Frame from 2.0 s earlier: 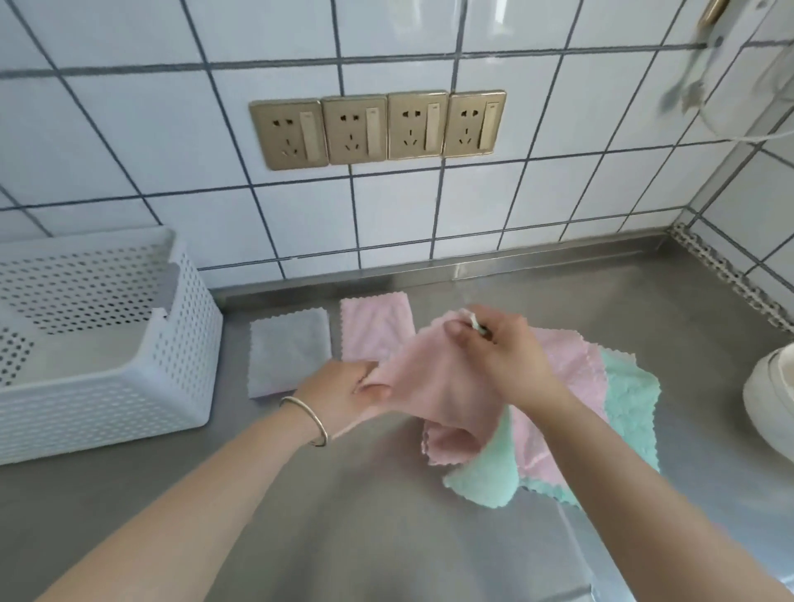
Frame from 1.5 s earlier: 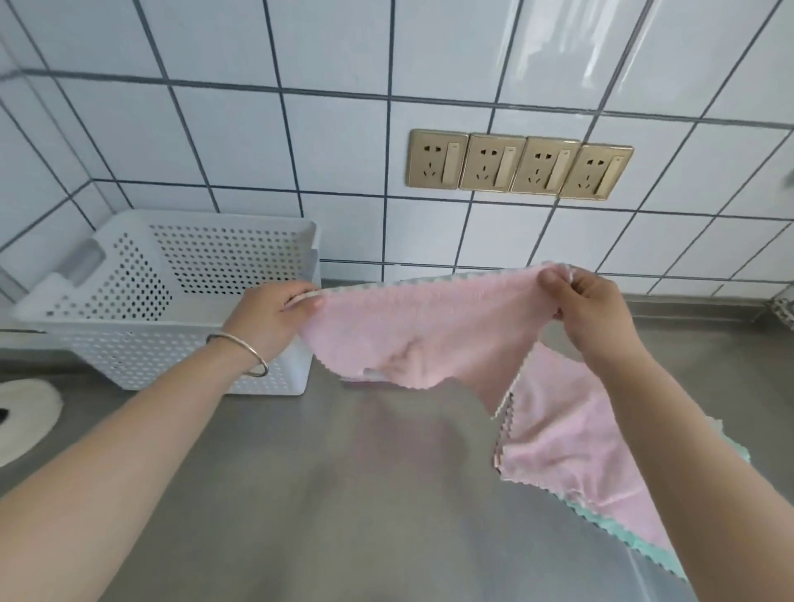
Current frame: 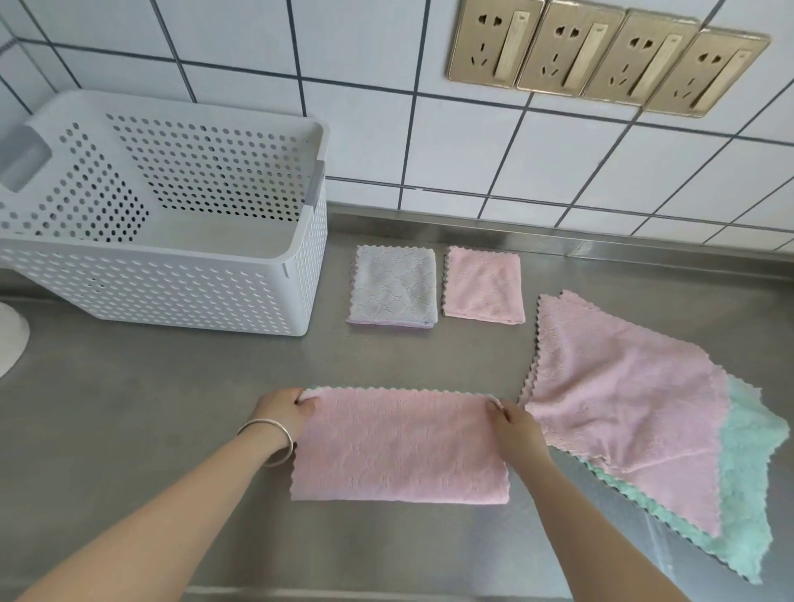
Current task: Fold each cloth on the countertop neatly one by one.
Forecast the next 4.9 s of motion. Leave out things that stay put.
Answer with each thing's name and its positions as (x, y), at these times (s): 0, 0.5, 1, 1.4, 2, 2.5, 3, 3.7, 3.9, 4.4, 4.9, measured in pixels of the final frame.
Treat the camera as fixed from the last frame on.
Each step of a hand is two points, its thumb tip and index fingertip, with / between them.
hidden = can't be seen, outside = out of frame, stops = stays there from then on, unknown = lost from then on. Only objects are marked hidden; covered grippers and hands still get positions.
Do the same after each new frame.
pink and mint two-sided cloth: (401, 446) (403, 444) (404, 442) (366, 439) (349, 442) (350, 441) (359, 445) (489, 274) stops
left hand: (311, 397)/(309, 408) (349, 421)/(344, 379) (422, 473)/(423, 413) (414, 416)/(399, 438) (306, 433)/(307, 403) (313, 436)/(293, 426) (319, 426)/(313, 433) (466, 281)/(462, 253) (465, 286)/(460, 259) (484, 352)/(499, 333) (557, 422)/(554, 410)
right hand: (494, 401)/(485, 408) (493, 429)/(516, 411) (488, 484)/(491, 485) (402, 487)/(400, 466) (351, 520)/(357, 463) (336, 499)/(356, 448) (396, 449)/(398, 459) (523, 268)/(524, 275) (520, 279)/(525, 282) (564, 369)/(559, 367) (583, 430)/(571, 438)

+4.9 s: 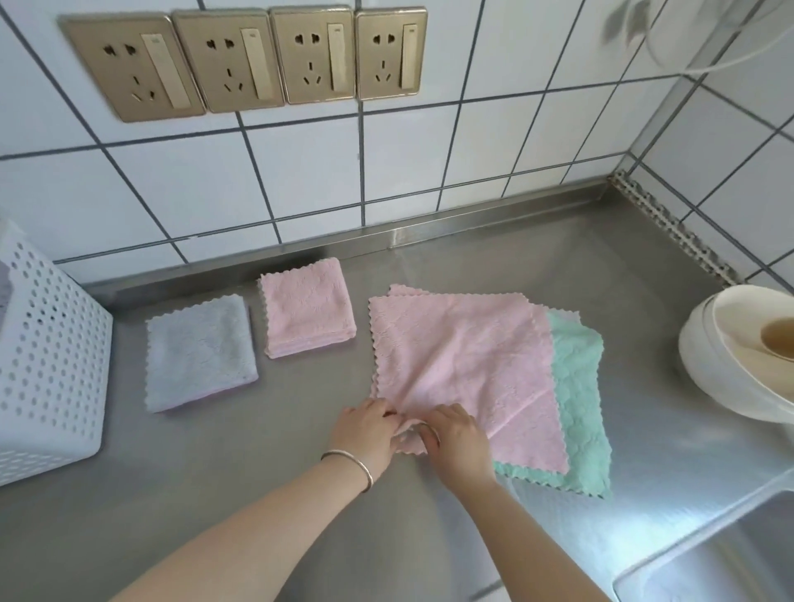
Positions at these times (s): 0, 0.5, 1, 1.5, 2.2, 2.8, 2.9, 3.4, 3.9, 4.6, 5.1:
pink and mint two-sided cloth: (469, 372) (446, 330) (265, 333) (233, 534) (261, 537) (265, 528) (260, 532) (256, 532) (169, 569) (181, 568) (189, 562)
left hand: (402, 428)/(404, 413) (352, 318)/(361, 311) (4, 302)/(52, 294) outside (126, 551)/(135, 529) (138, 524)/(133, 523) (141, 537)/(114, 533) (284, 579)/(277, 505) (224, 504)/(207, 538) (153, 557)/(122, 532) (199, 583)/(181, 531)
right hand: (423, 428)/(420, 438) (554, 330)/(540, 317) (374, 254)/(370, 273) (346, 523)/(365, 533) (335, 463)/(337, 474) (339, 439)/(353, 443) (342, 434)/(357, 436) (356, 516)/(364, 518) (210, 599)/(199, 566) outside/(206, 544) (223, 568)/(248, 512)

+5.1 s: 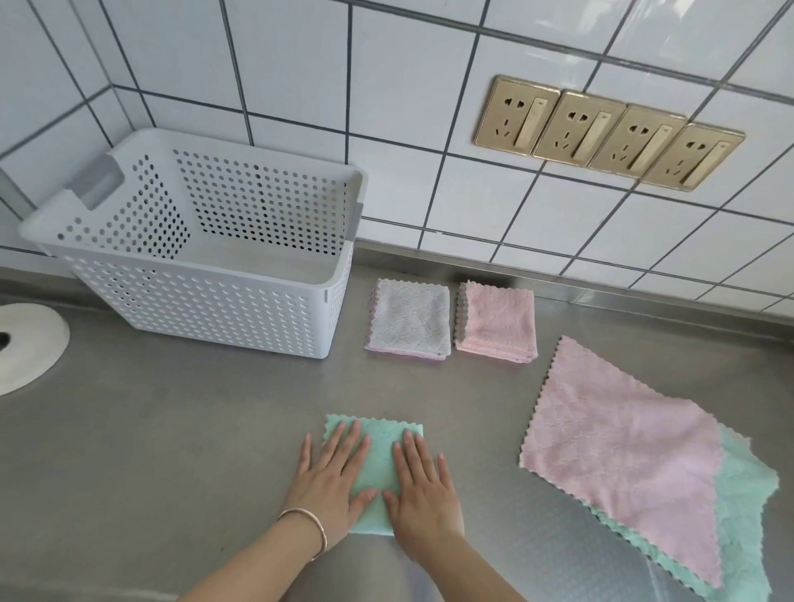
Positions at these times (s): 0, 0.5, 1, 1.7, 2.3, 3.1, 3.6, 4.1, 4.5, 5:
pink and mint two-sided cloth: (372, 473) (369, 477) (411, 331) (410, 307) (415, 311) stops
pink and mint two-sided cloth: (624, 447) (624, 447) (624, 447) (624, 447) (618, 441) (612, 374) (487, 350) (414, 506) (413, 501) (410, 484)
left hand: (368, 494)/(357, 447) (342, 476)/(318, 470) (386, 330)/(369, 294) (391, 321)/(379, 294) (523, 512)/(529, 477) (575, 302)/(599, 310) (393, 317)/(420, 316) (325, 556)/(336, 575) (329, 473)/(340, 487) (331, 435)/(330, 438)
right hand: (389, 492)/(405, 460) (409, 488)/(428, 458) (446, 343)/(459, 322) (440, 323)/(452, 307) (565, 489)/(558, 489) outside/(778, 378) (627, 348)/(630, 369) (516, 575)/(524, 579) (515, 493)/(505, 501) (502, 448)/(502, 461)

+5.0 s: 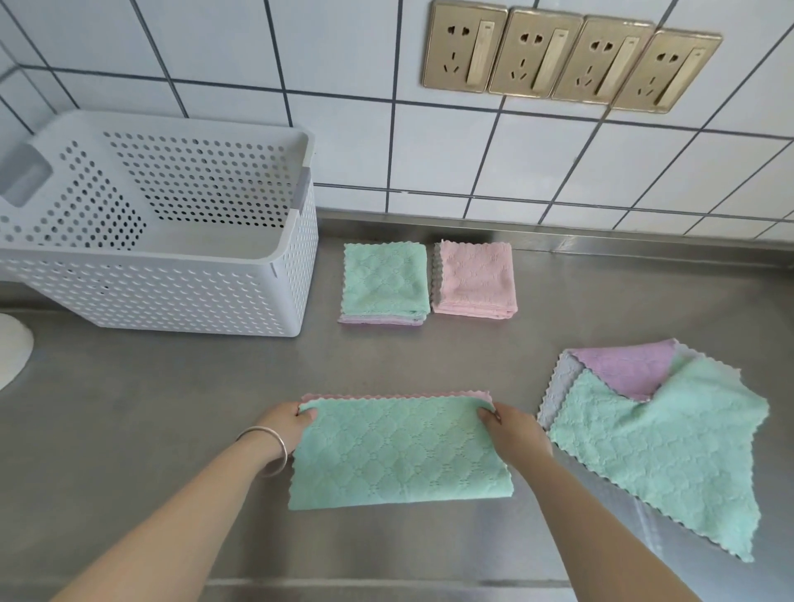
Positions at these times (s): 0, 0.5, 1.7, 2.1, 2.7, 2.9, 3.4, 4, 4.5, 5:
pink and mint two-sided cloth: (399, 449) (398, 449) (388, 438) (357, 432) (347, 443) (342, 442) (347, 443) (344, 446) (385, 282) (388, 282)
left hand: (312, 411)/(312, 414) (309, 401)/(303, 394) (454, 414)/(436, 395) (351, 398)/(341, 425) (308, 418)/(297, 408) (297, 419)/(290, 420) (323, 442)/(303, 412) (316, 444)/(291, 450) (347, 268)/(337, 271) (355, 271)/(345, 278)
right hand: (484, 406)/(487, 418) (484, 399)/(492, 425) (469, 459)/(474, 450) (336, 502)/(352, 450) (330, 512)/(350, 444) (323, 513)/(339, 447) (354, 463)/(369, 419) (384, 445)/(391, 432) (424, 285)/(435, 282) (419, 282)/(426, 283)

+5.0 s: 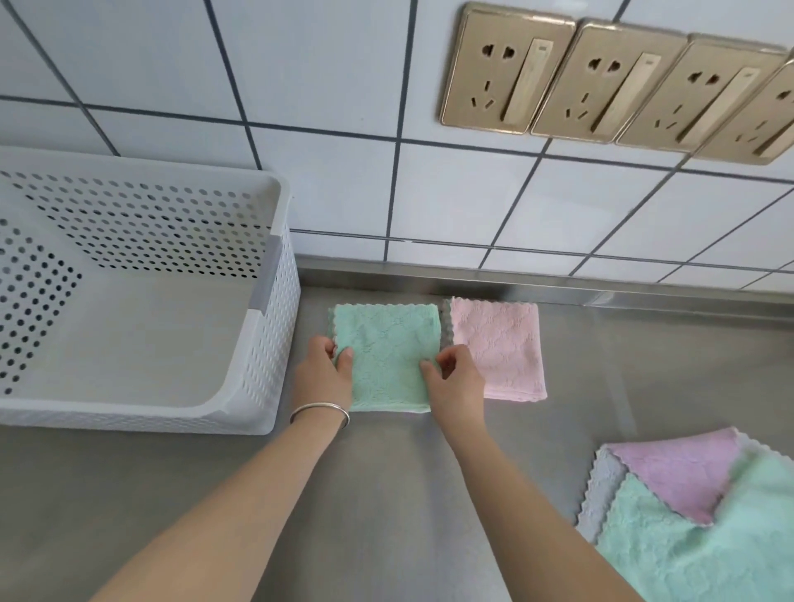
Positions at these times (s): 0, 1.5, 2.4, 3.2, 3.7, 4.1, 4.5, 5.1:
grey and purple two-sided cloth: (676, 472) (707, 455) outside outside outside (558, 590) outside (403, 572)
pink and mint two-sided cloth: (707, 549) (707, 549) outside outside stops
left hand: (345, 345)/(333, 352) (671, 498)/(675, 479) outside (735, 529)/(710, 527) (723, 310)/(711, 302) outside outside (302, 517)/(308, 508)
right hand: (427, 360)/(436, 363) (716, 484)/(698, 489) outside outside outside outside outside (513, 528)/(507, 533)

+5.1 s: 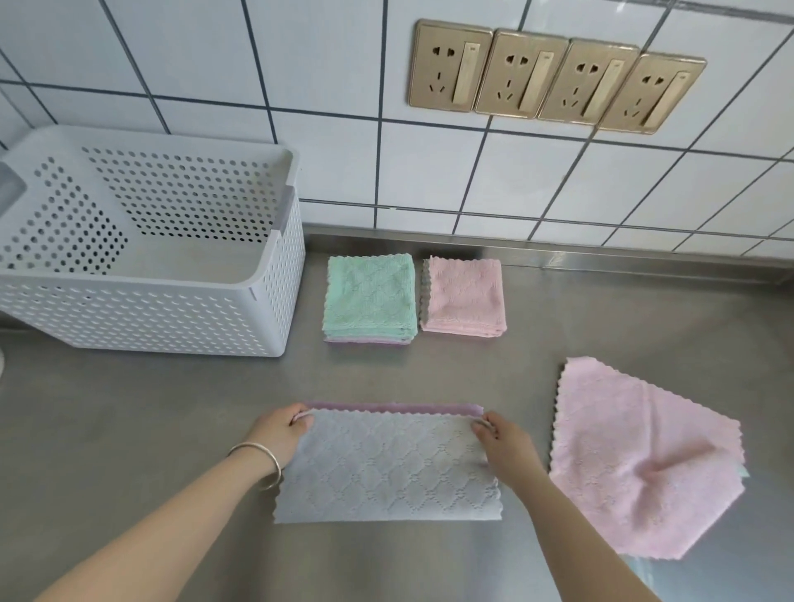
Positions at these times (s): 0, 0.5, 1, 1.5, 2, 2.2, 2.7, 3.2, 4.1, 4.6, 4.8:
grey and purple two-sided cloth: (390, 464) (387, 456) (400, 453) (392, 458) (346, 435) (335, 446) (337, 453) (342, 461) (476, 271) (468, 283) (474, 274)
left hand: (307, 417)/(312, 415) (304, 401)/(299, 414) (358, 437)/(353, 407) (421, 465)/(407, 406) (339, 414)/(341, 428) (306, 430)/(307, 411) (303, 433)/(284, 413) (310, 443)/(298, 456) (441, 257)/(433, 268) (436, 277)/(434, 268) (483, 337)/(492, 320)
right hand: (476, 423)/(473, 430) (472, 404)/(472, 416) (493, 437)/(510, 434) (483, 481)/(482, 488) (350, 502)/(339, 447) (337, 535)/(338, 451) (313, 548)/(339, 462) (379, 456)/(382, 459) (499, 269)/(502, 277) (504, 298)/(522, 287) (553, 404)/(551, 383)

